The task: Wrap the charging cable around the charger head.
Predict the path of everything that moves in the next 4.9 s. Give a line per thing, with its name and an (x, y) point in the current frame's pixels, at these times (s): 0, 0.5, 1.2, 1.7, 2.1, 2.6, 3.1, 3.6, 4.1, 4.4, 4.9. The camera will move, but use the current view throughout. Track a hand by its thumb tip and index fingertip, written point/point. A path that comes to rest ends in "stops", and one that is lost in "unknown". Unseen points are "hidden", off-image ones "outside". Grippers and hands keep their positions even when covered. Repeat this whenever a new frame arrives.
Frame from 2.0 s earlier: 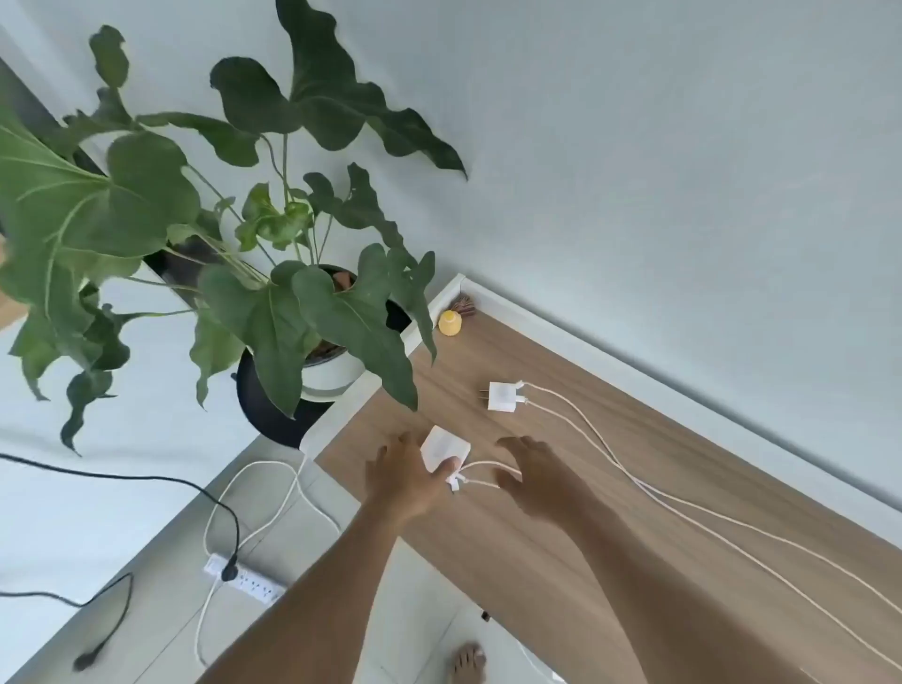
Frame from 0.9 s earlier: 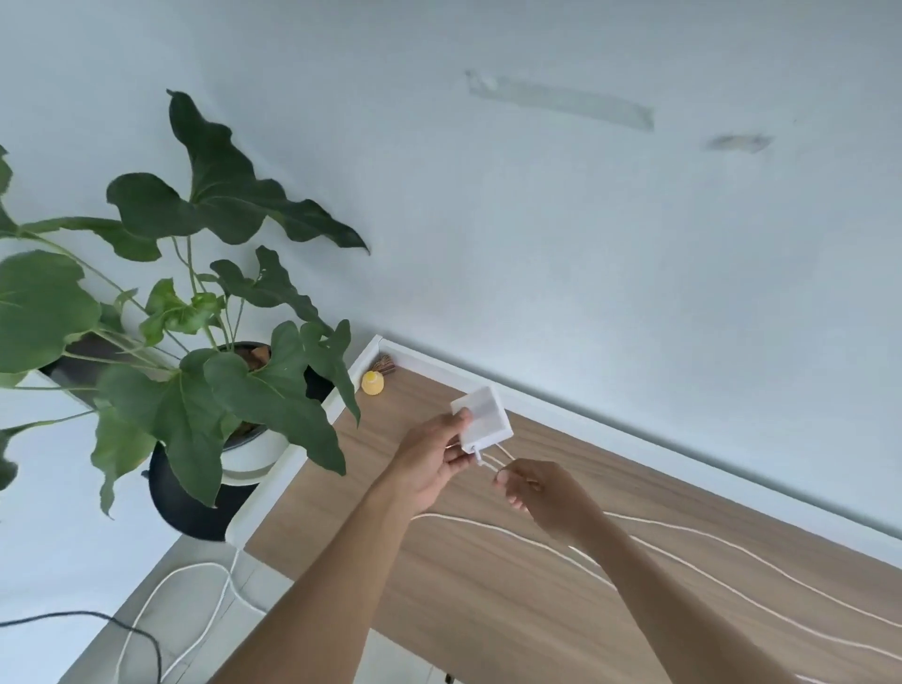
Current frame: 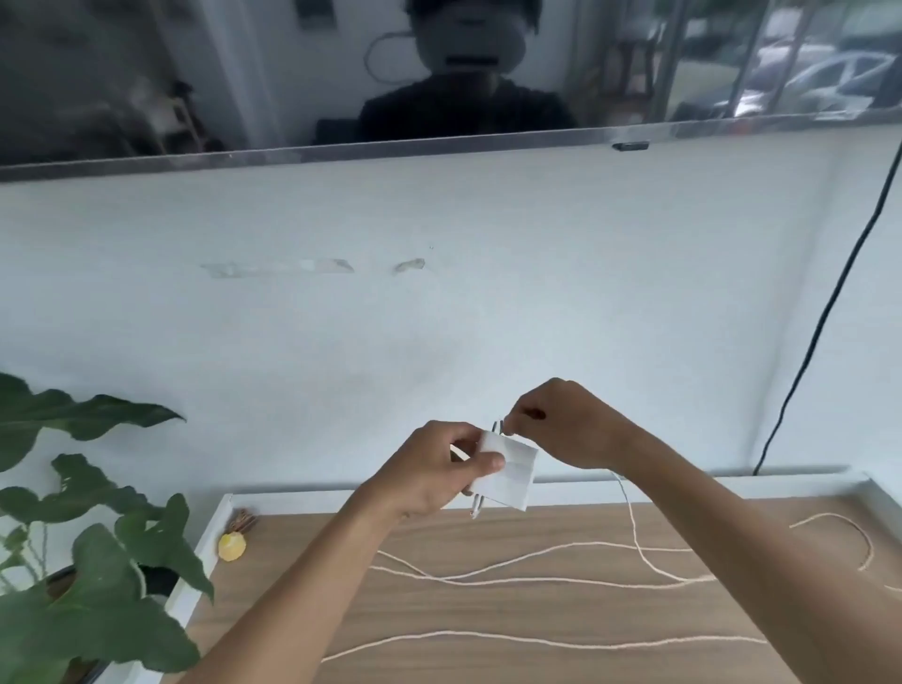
large white charger head: (505, 471) (451, 454) (454, 443) (457, 448) (458, 484) (446, 520) (407, 441) (417, 397) (425, 433) (414, 480) (406, 457)
white charging cable: (627, 505) (467, 449) (444, 472) (448, 492) (439, 493) (430, 520) (397, 448) (400, 421) (407, 441) (400, 483) (386, 469)
left hand: (500, 454)/(502, 450) (455, 444)/(460, 446) (442, 428)/(444, 428) (434, 429)/(451, 433) (438, 453)/(456, 456) (437, 489)/(447, 488) (395, 416)/(404, 432) (385, 378)/(405, 403) (397, 404)/(419, 422) (399, 446)/(407, 474) (390, 423)/(397, 429)
right hand: (513, 419)/(517, 443) (472, 450)/(449, 431) (462, 485)/(442, 471) (457, 503)/(454, 505) (456, 501)/(464, 519) (457, 476)/(483, 488) (414, 429)/(408, 443) (437, 463)/(418, 460) (437, 463)/(467, 491) (436, 432)/(466, 457) (412, 430)/(422, 452)

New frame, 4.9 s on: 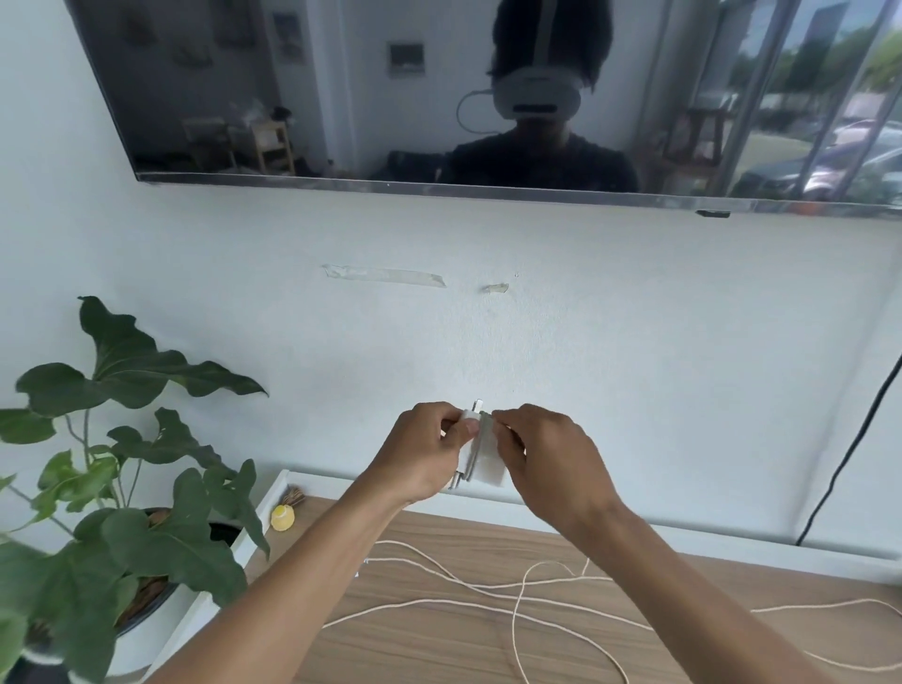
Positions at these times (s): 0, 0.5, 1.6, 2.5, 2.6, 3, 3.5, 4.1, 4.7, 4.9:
large white charger head: (482, 448) (485, 398) (491, 410) (489, 472) (490, 466) (492, 437) (490, 426) (496, 429) (486, 487) (475, 508)
white charging cable: (474, 450) (476, 404) (479, 415) (482, 467) (483, 462) (487, 437) (485, 430) (486, 435) (476, 483) (469, 503)
left hand: (473, 416)/(475, 424) (463, 370)/(471, 400) (489, 398)/(496, 402) (498, 471)/(492, 461) (499, 466)/(494, 453) (499, 419)/(498, 421) (492, 406)/(483, 415) (489, 409)/(493, 430) (496, 471)/(497, 466) (492, 498)/(490, 489)
right hand: (498, 422)/(501, 443) (498, 456)/(480, 438) (504, 445)/(507, 475) (513, 441)/(525, 458) (516, 433)/(520, 457) (514, 415)/(499, 408) (507, 460)/(490, 430) (510, 469)/(510, 482) (511, 480)/(517, 497) (494, 472)/(508, 498)

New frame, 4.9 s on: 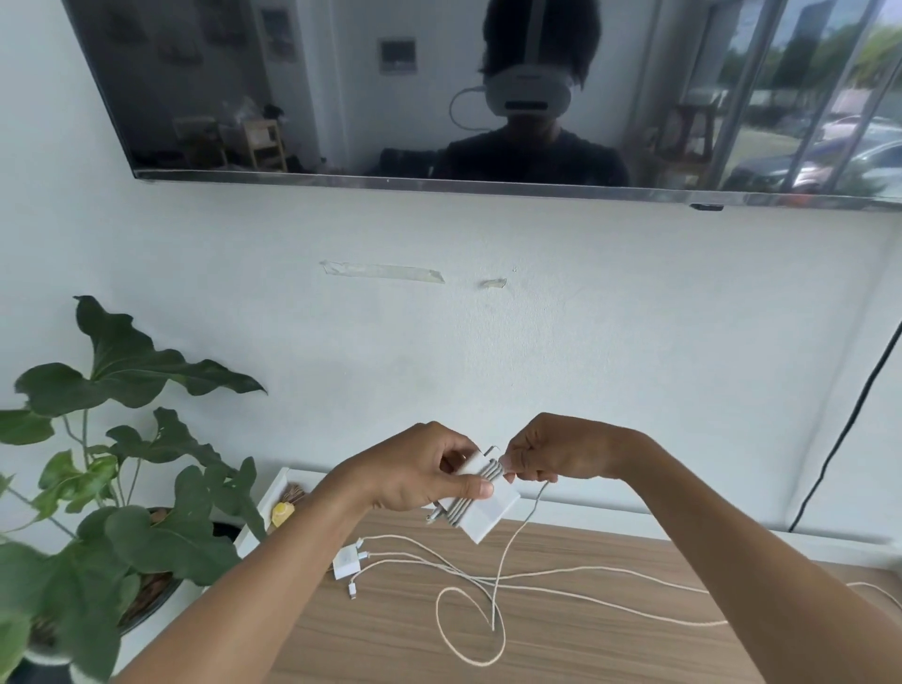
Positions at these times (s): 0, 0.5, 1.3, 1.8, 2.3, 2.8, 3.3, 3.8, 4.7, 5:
large white charger head: (478, 498) (463, 449) (466, 416) (465, 400) (476, 405) (508, 452) (496, 456) (471, 405) (448, 400) (437, 392)
white charging cable: (472, 494) (461, 450) (463, 419) (464, 402) (469, 409) (498, 452) (492, 459) (468, 408) (449, 402) (435, 396)
left hand: (495, 488)/(492, 479) (473, 429)/(465, 441) (467, 396)/(464, 423) (460, 380)/(465, 400) (472, 385)/(477, 402) (522, 440)/(512, 437) (518, 455)/(504, 446) (477, 389)/(468, 399) (455, 379)/(457, 393) (433, 371)/(439, 387)
right hand: (496, 463)/(511, 488) (489, 427)/(506, 458) (497, 455)/(474, 423) (502, 446)/(484, 422) (491, 439)/(482, 444) (524, 459)/(528, 475) (528, 439)/(534, 450) (506, 373)/(486, 371) (479, 417)/(454, 388) (477, 425)/(470, 427)

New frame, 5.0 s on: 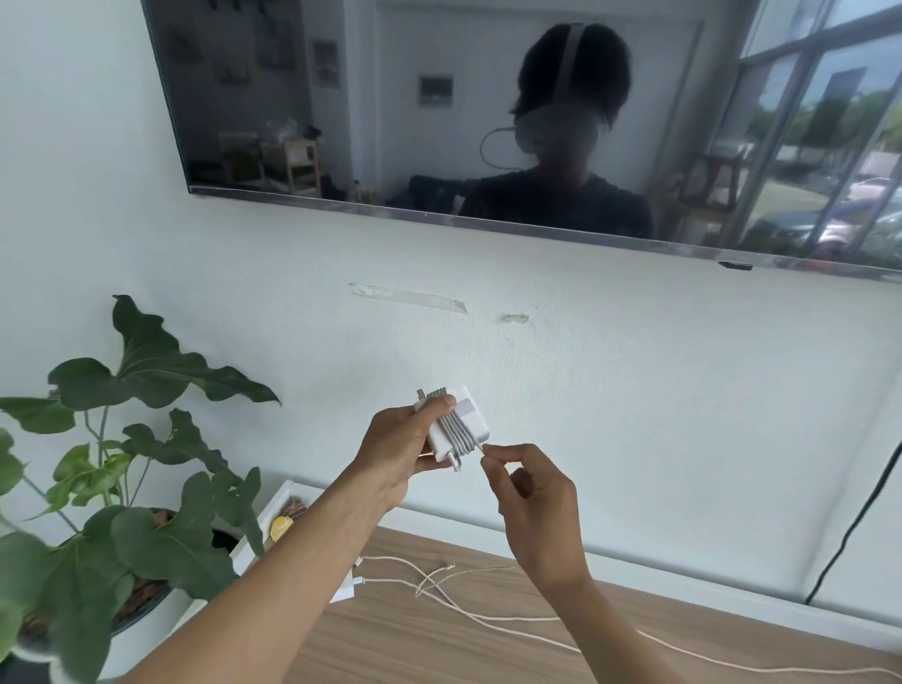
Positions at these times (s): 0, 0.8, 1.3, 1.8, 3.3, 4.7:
large white charger head: (454, 423) (445, 422) (443, 419) (451, 402) (428, 468) (490, 429)
white charging cable: (452, 427) (445, 432) (441, 431) (443, 415) (492, 440) (480, 438)
left hand: (452, 402)/(457, 418) (445, 388)/(444, 401) (441, 388)/(438, 395) (443, 371)/(451, 390) (447, 440)/(440, 448) (495, 381)/(489, 396)
right hand: (492, 461)/(485, 463) (467, 455)/(458, 455) (458, 454)/(448, 454) (458, 447)/(453, 455) (555, 428)/(563, 456) (477, 470)/(471, 486)

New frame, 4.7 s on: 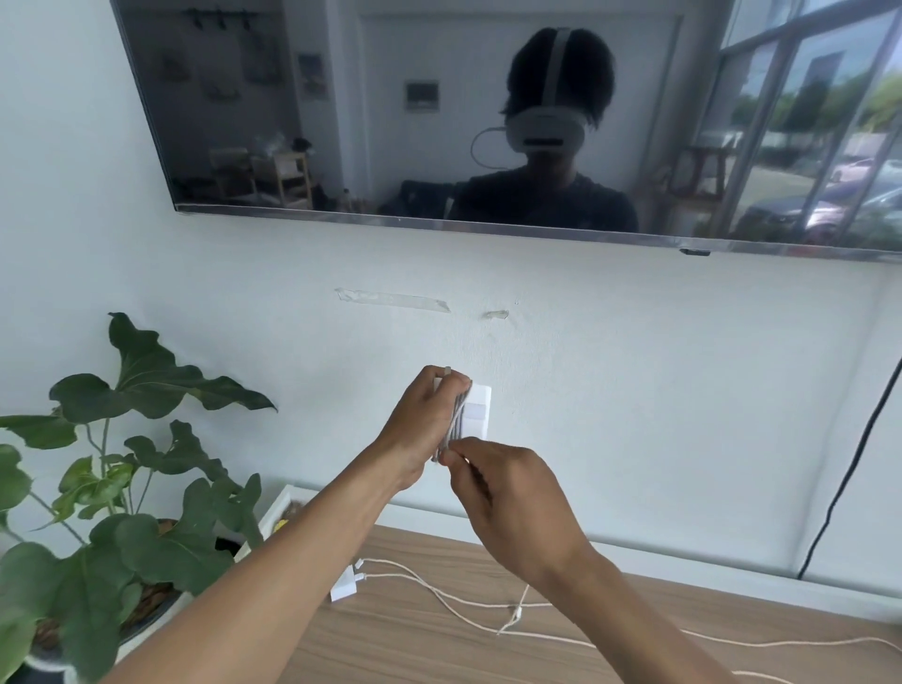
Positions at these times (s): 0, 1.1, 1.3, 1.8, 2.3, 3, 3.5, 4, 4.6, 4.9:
large white charger head: (468, 419) (461, 417) (462, 432) (445, 461) (435, 426) (438, 441) (447, 442) (446, 476) (441, 500) (440, 473)
white charging cable: (455, 426) (449, 427) (454, 435) (436, 461) (433, 430) (434, 446) (444, 451) (440, 476) (437, 499) (435, 474)
left hand: (470, 373)/(465, 388) (468, 379)/(467, 392) (471, 400)/(471, 398) (469, 430)/(463, 433) (440, 385)/(438, 396) (451, 406)/(438, 412) (463, 412)/(456, 416) (468, 454)/(463, 442) (464, 482)/(458, 467) (462, 456)/(460, 443)
right hand: (452, 456)/(449, 472) (475, 445)/(469, 461) (484, 418)/(485, 442) (471, 436)/(490, 454) (458, 404)/(452, 418) (461, 479)/(443, 456) (464, 484)/(463, 501) (466, 470)/(479, 484) (493, 461)/(508, 468) (476, 429)/(478, 455)

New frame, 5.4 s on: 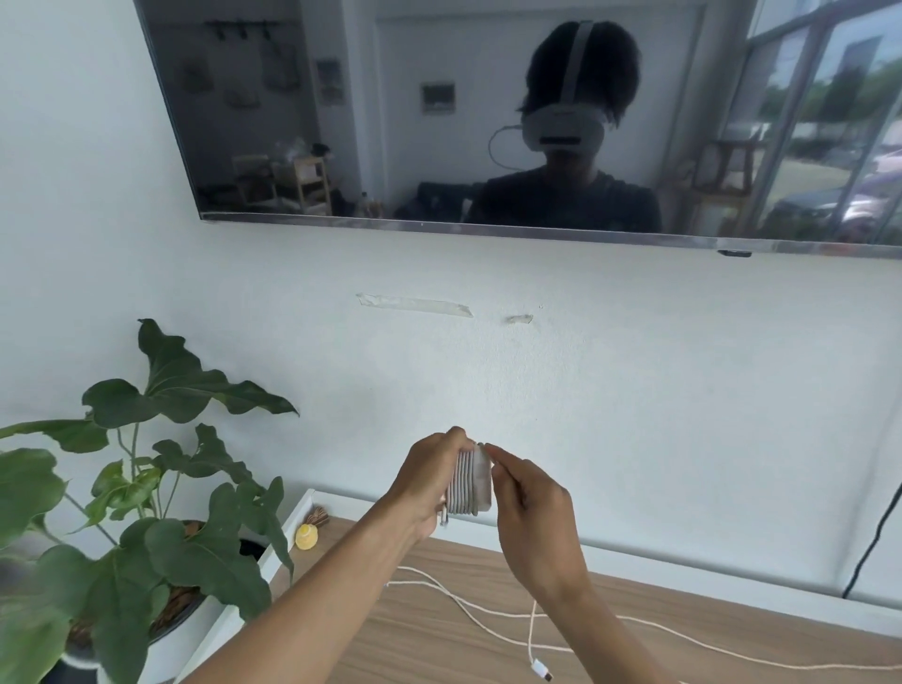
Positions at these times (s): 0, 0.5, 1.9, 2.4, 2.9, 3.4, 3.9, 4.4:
large white charger head: (468, 478) (459, 466) (466, 506) (469, 486) (455, 478) (449, 479) (468, 479) (475, 476)
white charging cable: (462, 481) (458, 472) (463, 505) (469, 489) (456, 482) (450, 483) (470, 484) (478, 481)
left hand: (473, 442)/(477, 453) (478, 435)/(471, 442) (498, 503)/(494, 476) (493, 454)/(485, 456) (472, 441)/(463, 449) (471, 448)/(456, 448) (472, 442)/(466, 454) (478, 436)/(466, 438)
right hand: (505, 471)/(480, 445) (487, 501)/(471, 490) (501, 458)/(502, 485) (503, 467)/(485, 471) (490, 495)/(468, 470) (478, 527)/(472, 513) (502, 498)/(497, 489) (504, 491)/(501, 483)

